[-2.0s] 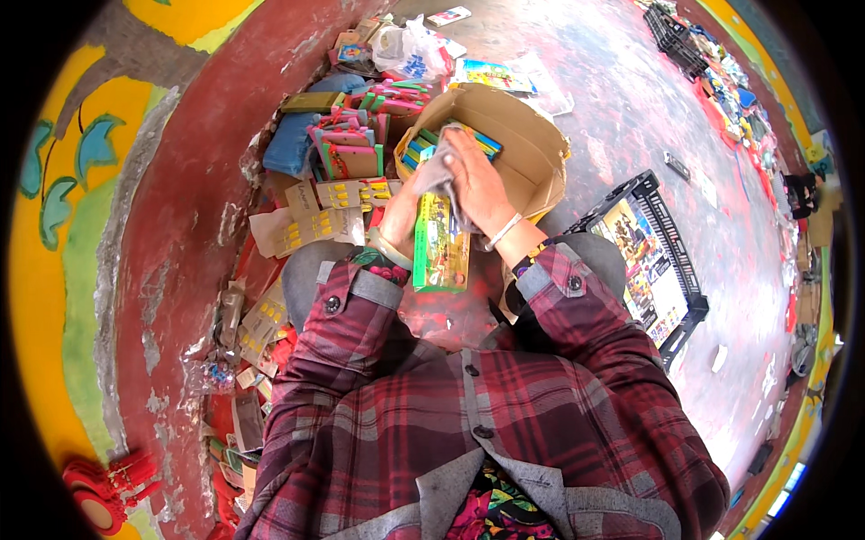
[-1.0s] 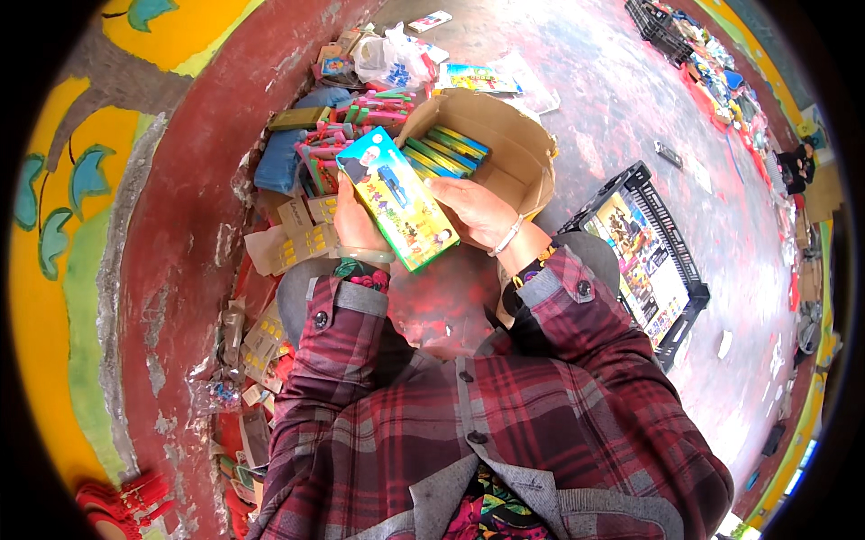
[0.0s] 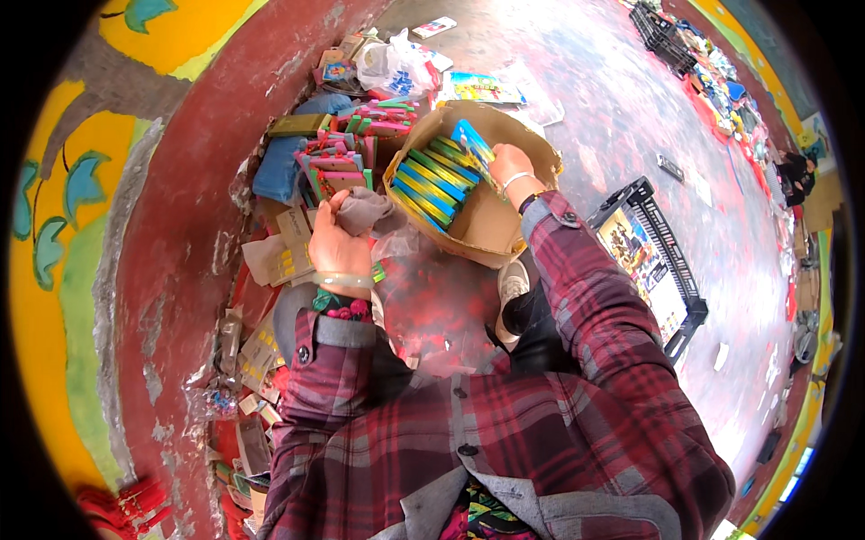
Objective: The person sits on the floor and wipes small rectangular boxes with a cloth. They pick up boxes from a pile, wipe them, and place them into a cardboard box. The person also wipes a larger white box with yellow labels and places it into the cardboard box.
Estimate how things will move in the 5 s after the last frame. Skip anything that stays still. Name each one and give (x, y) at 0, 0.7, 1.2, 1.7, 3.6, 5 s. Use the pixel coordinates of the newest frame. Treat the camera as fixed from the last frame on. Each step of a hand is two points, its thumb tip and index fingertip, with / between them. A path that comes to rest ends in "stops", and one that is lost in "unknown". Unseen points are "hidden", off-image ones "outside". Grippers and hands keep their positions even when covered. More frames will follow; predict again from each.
grey wiping cloth: (365, 211) (361, 209) (371, 212) (383, 207) (490, 212) (488, 227)
blue, yellow and green small box: (478, 153) (444, 158) (447, 162) (446, 164) hidden hidden
left hand: (321, 205)/(344, 190) (308, 208)/(334, 198) (324, 204)/(349, 198) (332, 205)/(358, 201) (314, 326)/(313, 324) (339, 273)/(330, 256)
right hand: (493, 159)/(492, 157) (458, 164)/(456, 161) (467, 169)/(465, 159) (446, 170)/(454, 166) (507, 169)/(487, 172) (498, 187)/(484, 194)

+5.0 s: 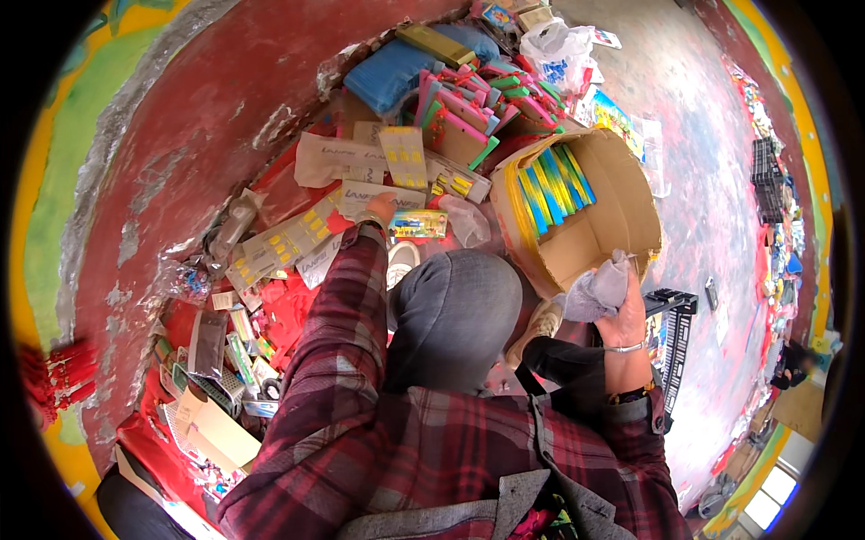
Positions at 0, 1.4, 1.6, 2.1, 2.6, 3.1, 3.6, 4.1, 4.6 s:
grey wiping cloth: (597, 290) (594, 319) (594, 329) (573, 320) (620, 333) (626, 325) (627, 338) (618, 334) (611, 341)
blue, yellow and green small box: (419, 223) (539, 227) (601, 242) (593, 227) (600, 243) (600, 258) stops
white box with Lampo lettering: (381, 202) hidden hidden (452, 249) stops
left hand: (391, 211)/(391, 189) (550, 192)/(555, 197) (609, 208)/(604, 252) (611, 279)/(607, 197) (601, 281)/(611, 202) (590, 293)/(613, 221) (598, 311)/(611, 233) (591, 298)/(612, 232) (585, 287)/(615, 230)
right hand: (629, 264)/(612, 259) (597, 292)/(635, 247) (615, 292)/(625, 263) (583, 286)/(592, 264) (648, 294)/(638, 257) (654, 286)/(651, 264) (643, 304)/(643, 295) (637, 296)/(657, 266) (642, 296)/(650, 263)

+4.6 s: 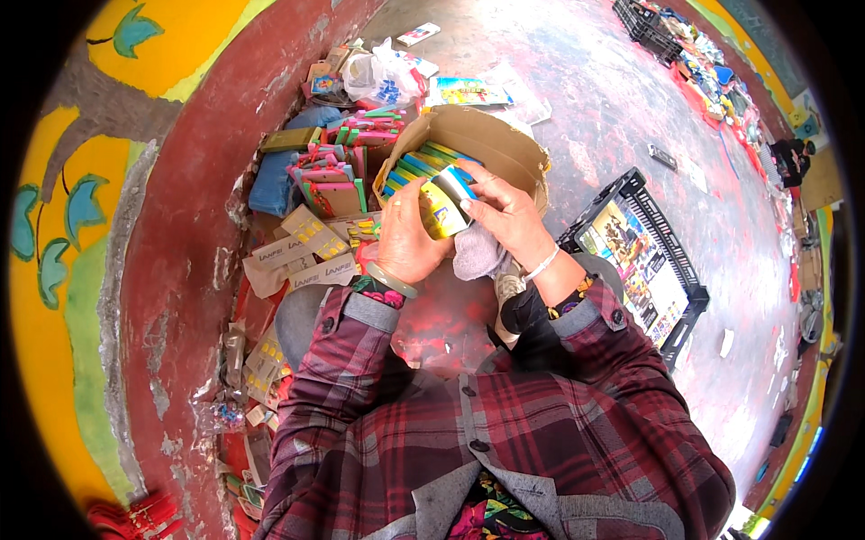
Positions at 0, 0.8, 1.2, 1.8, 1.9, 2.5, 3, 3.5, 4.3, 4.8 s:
grey wiping cloth: (477, 254) (473, 255) (473, 260) (468, 260) (471, 261) (475, 290) (467, 268) (466, 268) (395, 259) (391, 261)
blue, yellow and green small box: (442, 207) (436, 205) (440, 209) (434, 209) (432, 211) (405, 220) (422, 199) (427, 206) (403, 230) (389, 212)
left hand: (444, 233)/(421, 178) (448, 226)/(416, 178) (453, 231)/(421, 180) (446, 229)/(414, 180) (444, 229)/(416, 179) (438, 228)/(410, 177) (447, 219)/(403, 175) (445, 223)/(413, 167) (360, 182)/(416, 167) (338, 174)/(392, 155)
right hand: (468, 202)/(458, 175) (469, 207)/(455, 179) (465, 214)/(444, 185) (461, 204)/(453, 179) (463, 204)/(454, 181) (457, 239)/(450, 189) (458, 222)/(446, 181) (454, 222)/(442, 190) (409, 270)/(388, 239) (402, 295)/(383, 258)

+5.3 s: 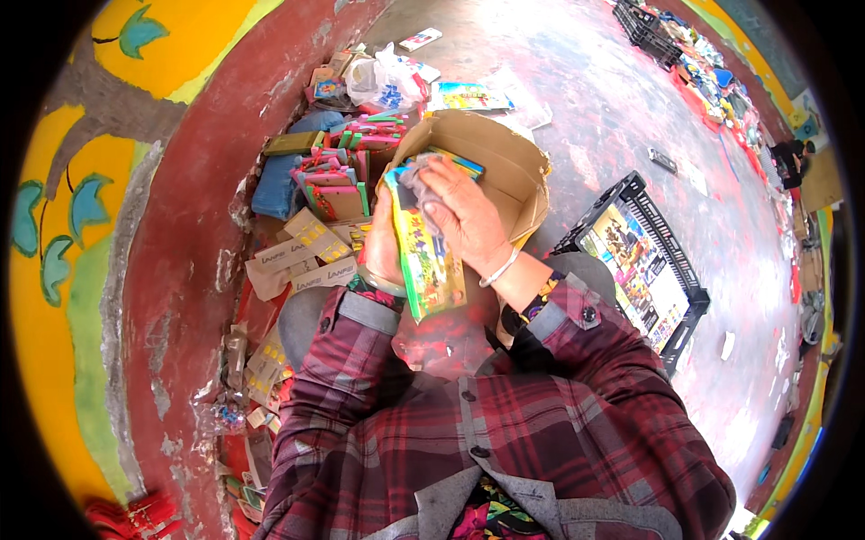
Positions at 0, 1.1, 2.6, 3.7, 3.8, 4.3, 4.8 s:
grey wiping cloth: (423, 186) (392, 234) (460, 188) (384, 248) (404, 195) (483, 172) (400, 227)
blue, yellow and green small box: (426, 243) (406, 223) (399, 205) (407, 197) (429, 226) (425, 234) (401, 217)
left hand: (379, 186)/(427, 174) (370, 200)/(403, 189) (359, 183)/(404, 167) (370, 192)/(411, 176) (382, 203)/(420, 190) (404, 194)/(443, 203) (381, 192)/(403, 189)
right hand: (430, 208)/(426, 175) (404, 262)/(390, 235) (463, 186)/(458, 153) (409, 273)/(388, 248) (424, 230)/(409, 202) (500, 140)/(487, 126) (413, 241)/(397, 223)

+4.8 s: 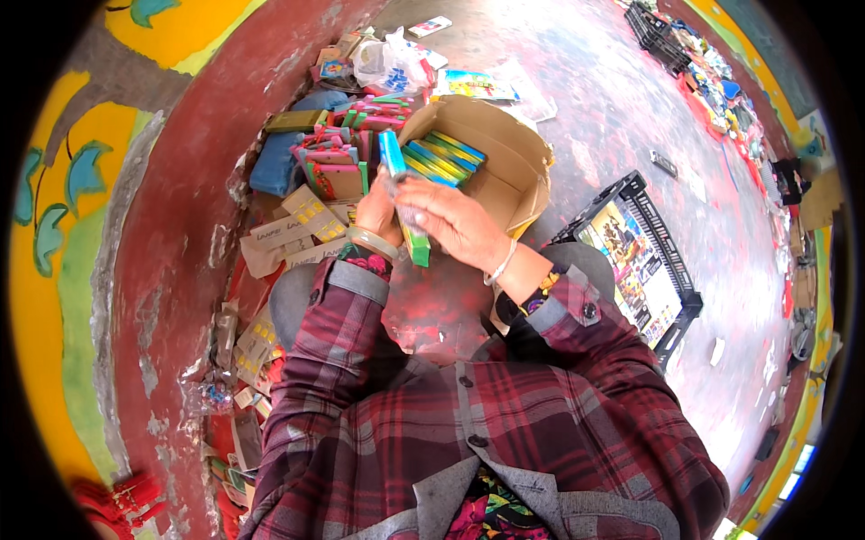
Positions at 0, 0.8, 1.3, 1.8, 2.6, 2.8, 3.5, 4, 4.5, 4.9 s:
grey wiping cloth: (406, 202) (439, 208) (398, 188) (354, 167) (370, 162) (373, 162) (395, 173) (481, 214) (491, 242) (479, 255)
blue, yellow and green small box: (404, 196) (418, 206) (411, 190) (468, 140) (441, 155) (438, 155) hidden hidden hidden hidden
left hand: (385, 169)/(408, 169) (400, 174)/(429, 172) (372, 170)/(388, 168) (311, 166)/(319, 152) (337, 162)/(341, 150) (348, 165)/(350, 151) (381, 176)/(377, 153) (442, 193)/(439, 173) (377, 188)/(377, 190) (291, 370)/(292, 372)
right hand: (418, 217)/(402, 199) (446, 172)/(425, 177) (429, 201)/(432, 189) (488, 145)/(487, 143) (453, 166)/(451, 154) (455, 166)/(448, 154) (400, 152)/(387, 167) (491, 184)/(478, 181) (491, 209)/(488, 206) (477, 234)/(464, 228)

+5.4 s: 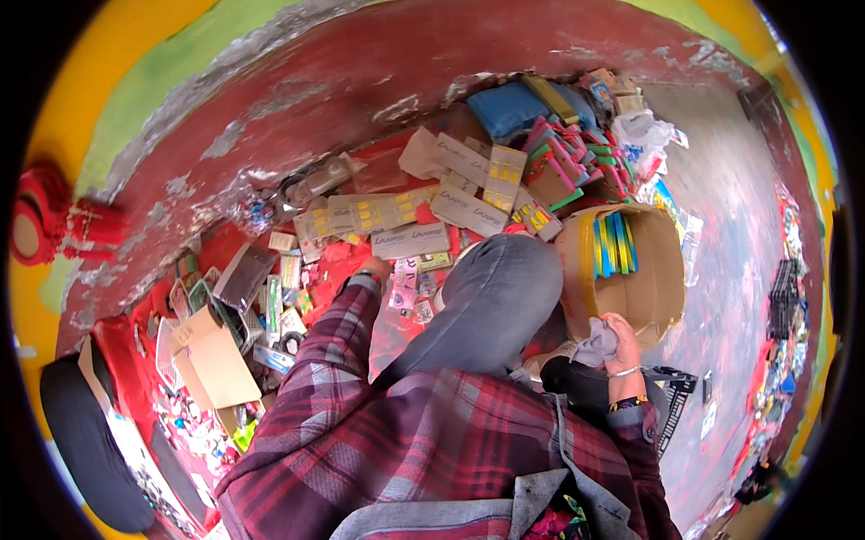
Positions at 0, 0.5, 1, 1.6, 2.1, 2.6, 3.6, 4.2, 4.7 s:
grey wiping cloth: (595, 344) (589, 341) (589, 342) (725, 280) (682, 262) (715, 281) (702, 279) (696, 275) (709, 280)
white box with yellow labels: (504, 178) (504, 178) (490, 178) (670, 214) (698, 272) (693, 279) (669, 286) (669, 293) (681, 249)
left hand: (381, 279)/(379, 273) (495, 169)/(490, 142) (482, 179)/(479, 170) (634, 203)/(641, 178) (652, 209)/(676, 228) (670, 233)/(678, 233) (637, 292)/(656, 269) (644, 295)/(657, 272) (658, 238)/(663, 228)
right hand: (610, 319)/(606, 317) (598, 320)/(593, 317) (598, 321)/(591, 316) (747, 302)/(744, 275) (647, 282)/(672, 250) (682, 273)/(705, 255) (702, 276)/(707, 263) (706, 277)/(710, 266) (722, 288)/(724, 271)

